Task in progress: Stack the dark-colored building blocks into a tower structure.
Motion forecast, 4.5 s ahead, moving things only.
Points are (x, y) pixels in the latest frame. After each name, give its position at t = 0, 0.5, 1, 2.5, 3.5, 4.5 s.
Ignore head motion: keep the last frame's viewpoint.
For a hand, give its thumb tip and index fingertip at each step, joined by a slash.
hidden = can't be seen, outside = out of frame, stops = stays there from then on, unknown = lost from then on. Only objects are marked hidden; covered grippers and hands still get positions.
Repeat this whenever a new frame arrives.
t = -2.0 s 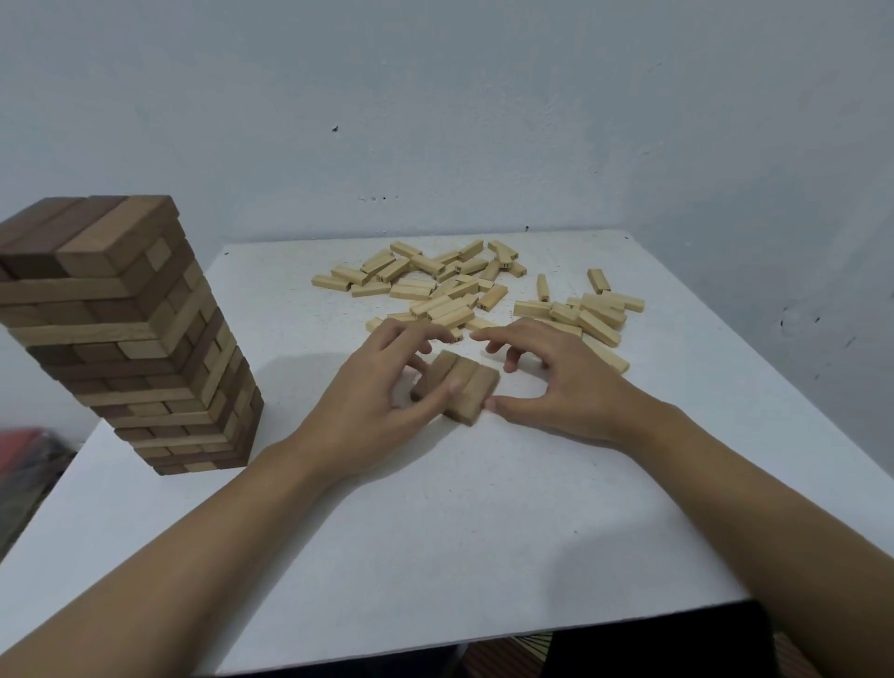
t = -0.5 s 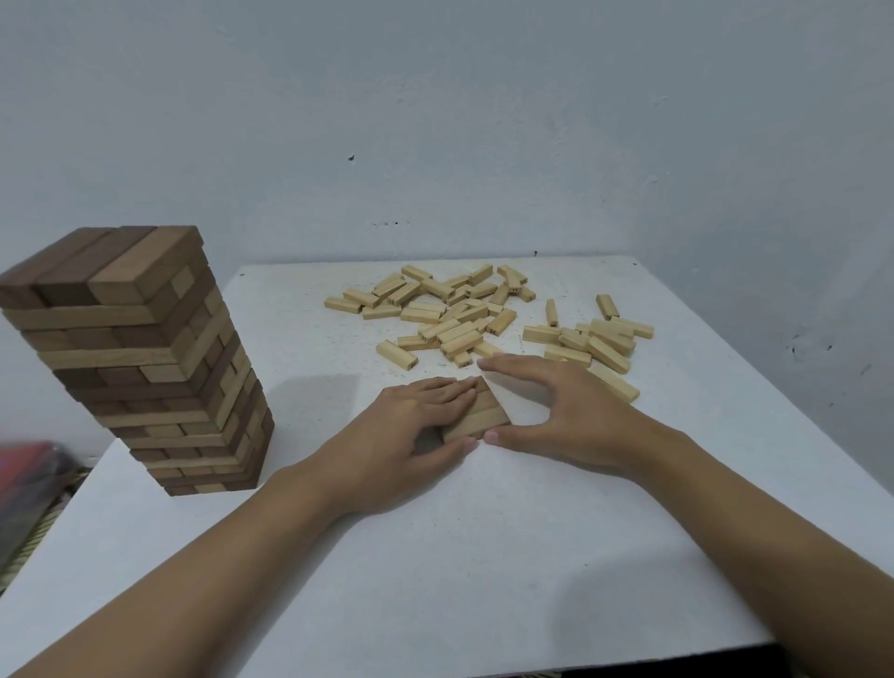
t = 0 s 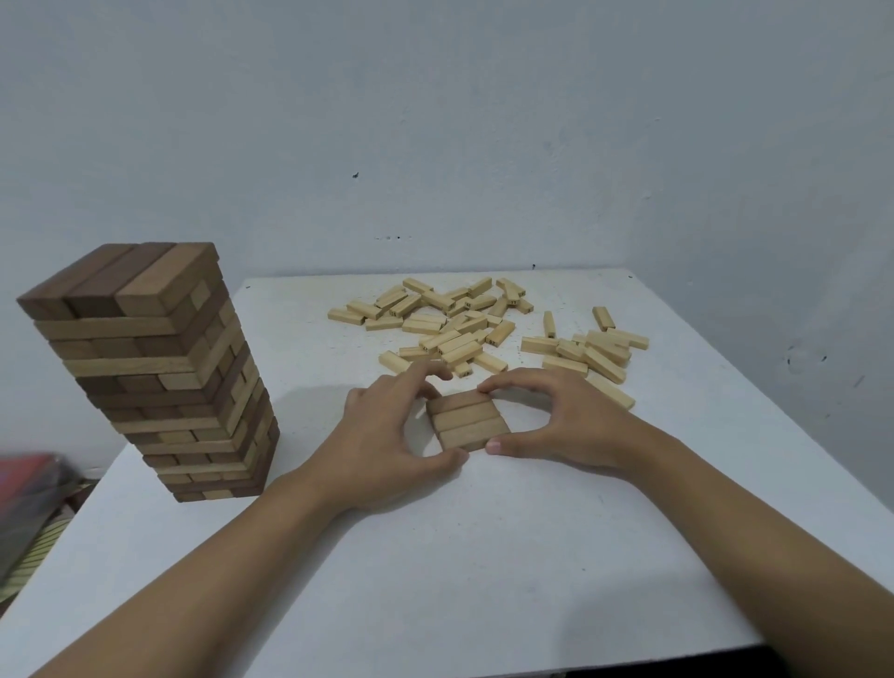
row of three dark wooden blocks: (467, 421) (480, 390) (313, 191) (86, 256) (79, 258) (99, 256)
left hand: (466, 453)/(455, 379) (468, 429)/(468, 374) (269, 220)/(277, 114) outside/(35, 180) (17, 292)/(91, 235) (15, 274)/(85, 227)
right hand: (487, 445)/(477, 390) (508, 409)/(498, 365) (370, 225)/(368, 182) (128, 219)/(174, 191) (110, 252)/(54, 254) (129, 246)/(146, 207)

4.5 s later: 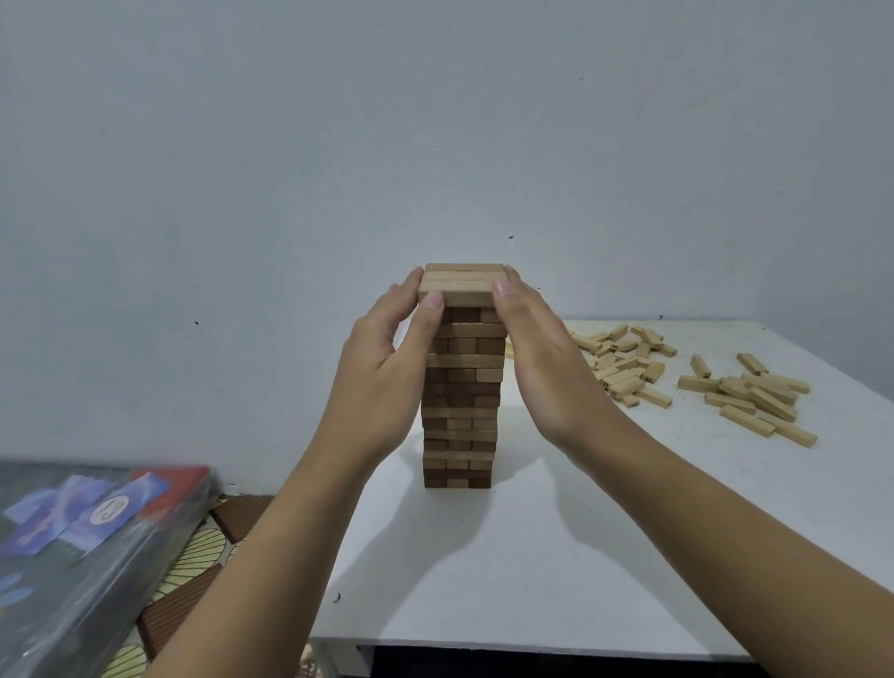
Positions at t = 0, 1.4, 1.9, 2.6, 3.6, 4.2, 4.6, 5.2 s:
left hand: (439, 289)/(453, 263) (408, 346)/(472, 324) (408, 353)/(471, 332) (405, 363)/(465, 343) (400, 388)/(455, 363) (409, 395)/(468, 382) (411, 399)/(465, 386) (401, 405)/(457, 393)
right hand: (500, 274)/(485, 251) (506, 342)/(481, 324) (506, 348)/(482, 326) (503, 359)/(479, 337) (522, 378)/(468, 374) (507, 388)/(447, 378) (510, 388)/(449, 380) (514, 398)/(451, 417)

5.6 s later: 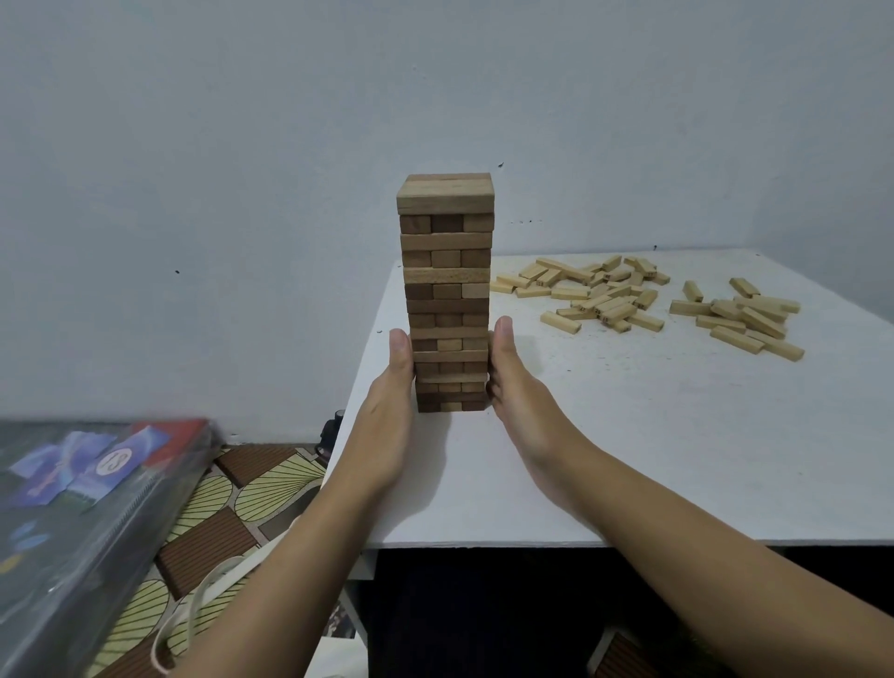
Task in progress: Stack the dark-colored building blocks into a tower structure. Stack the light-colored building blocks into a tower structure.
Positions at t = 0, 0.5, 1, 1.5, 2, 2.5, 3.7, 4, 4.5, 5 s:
left hand: (399, 330)/(461, 320) (400, 330)/(456, 319) (385, 330)/(455, 315) (374, 321)/(414, 299) (390, 327)/(449, 301) (390, 321)/(436, 298) (483, 400)/(490, 417) (608, 398)/(622, 391) (610, 350)/(577, 319) (586, 362)/(595, 363)
right hand: (499, 314)/(446, 320) (497, 311)/(446, 321) (503, 311)/(445, 314) (510, 303)/(442, 308) (497, 298)/(446, 304) (501, 300)/(439, 306) (546, 374)/(540, 392) (617, 373)/(623, 389) (625, 328)/(611, 297) (631, 345)/(607, 345)

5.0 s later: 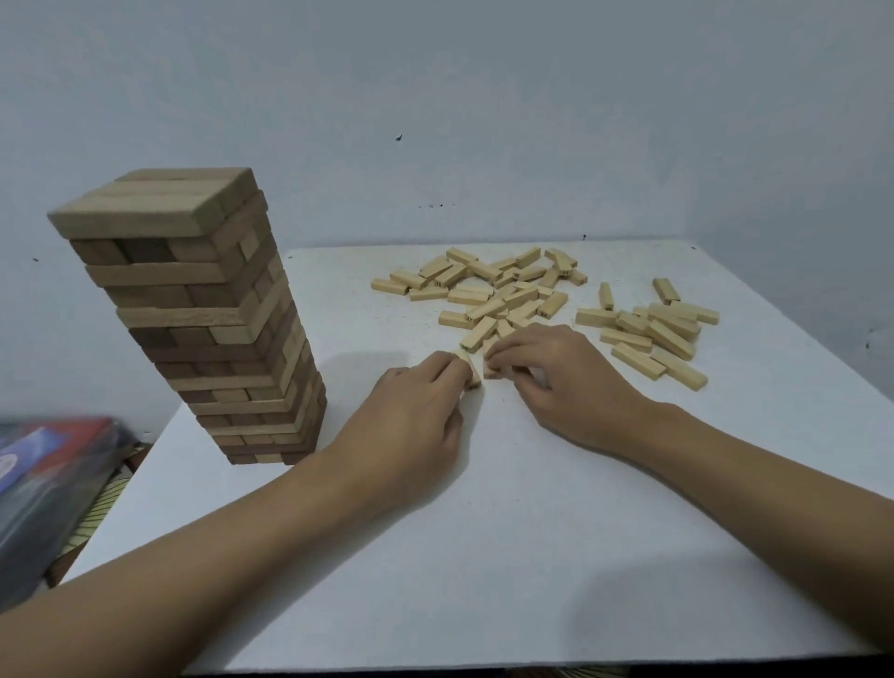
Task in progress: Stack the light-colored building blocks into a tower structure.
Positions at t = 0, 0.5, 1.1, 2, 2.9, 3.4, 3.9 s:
row of three light wooden blocks: (475, 369) (475, 378) (482, 376) (482, 380) (487, 403) stops
left hand: (450, 395)/(464, 394) (436, 413)/(477, 383) (438, 418)/(481, 378) (456, 413)/(491, 375) (483, 419)/(488, 402) (494, 434)/(476, 374) (508, 433)/(489, 368)
right hand: (515, 369)/(489, 368) (530, 349)/(506, 345) (521, 383)/(497, 379) (502, 394)/(482, 360) (499, 419)/(491, 396) (496, 431)/(481, 381) (500, 430)/(478, 353)

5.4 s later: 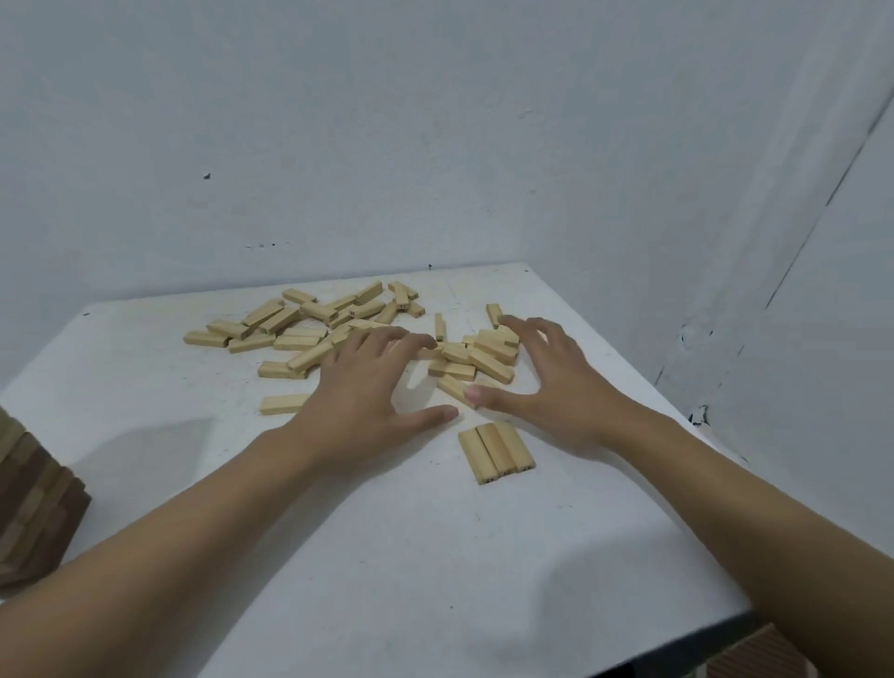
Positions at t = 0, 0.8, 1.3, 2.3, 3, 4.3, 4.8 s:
row of three light wooden blocks: hidden hidden hidden (266, 443) (278, 435) (279, 457) (280, 458)
small heap of light wooden blocks: (479, 358) (411, 346) (393, 356) hidden (406, 350) stops
left hand: (460, 404)/(438, 349) (335, 359)/(310, 329) (327, 390)/(320, 377) (225, 499)/(289, 452) (230, 499)/(278, 430) (254, 486)/(272, 462) (273, 509)/(271, 466)
right hand: (470, 393)/(495, 318) (381, 361)/(406, 309) (393, 335)/(395, 332) (370, 376)/(354, 372) (344, 417)/(334, 425) (287, 474)/(278, 417) (315, 454)/(284, 398)

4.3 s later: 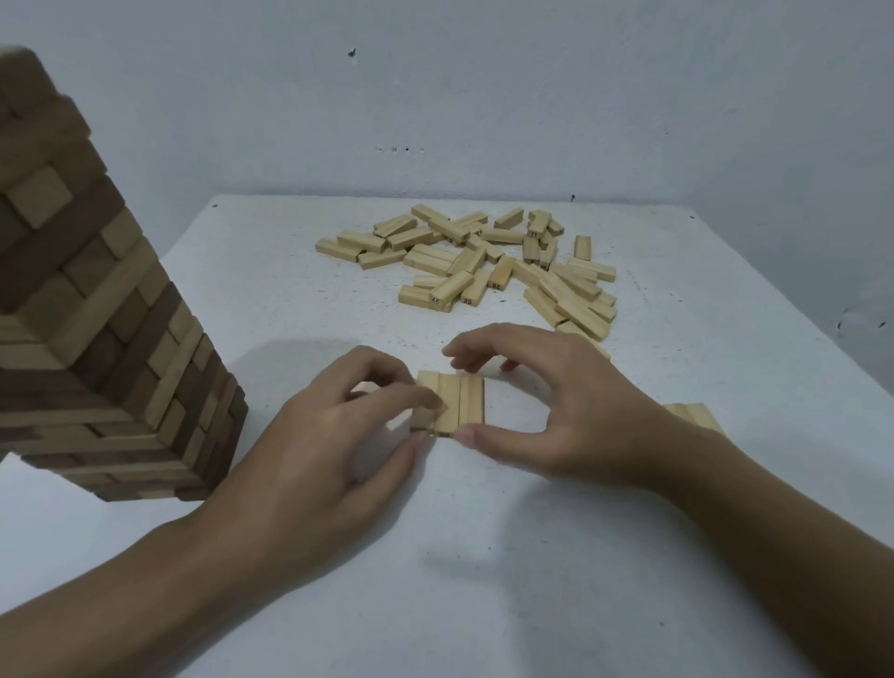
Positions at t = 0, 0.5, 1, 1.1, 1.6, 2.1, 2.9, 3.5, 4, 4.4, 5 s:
row of three light wooden blocks: (448, 403) (448, 404) (445, 403) (445, 403) (443, 405) (442, 403) (441, 403) (449, 407) (510, 376) (682, 406) (705, 432)
left hand: (423, 431)/(441, 407) (448, 462)/(443, 412) (436, 451)/(439, 427) (432, 449)/(437, 424) (429, 450)/(441, 412) (431, 445)/(442, 406) (433, 445)/(449, 399) (437, 442)/(444, 419) (499, 424)/(476, 377) (676, 444)/(671, 397) (714, 475)/(719, 420)
right hand: (457, 424)/(445, 355) (483, 405)/(448, 334) (458, 428)/(443, 342) (465, 432)/(446, 348) (473, 420)/(446, 352) (476, 416)/(445, 351) (474, 414)/(443, 351) (473, 424)/(445, 379) (542, 401)/(540, 372) (706, 436)/(734, 411) (734, 462)/(758, 429)

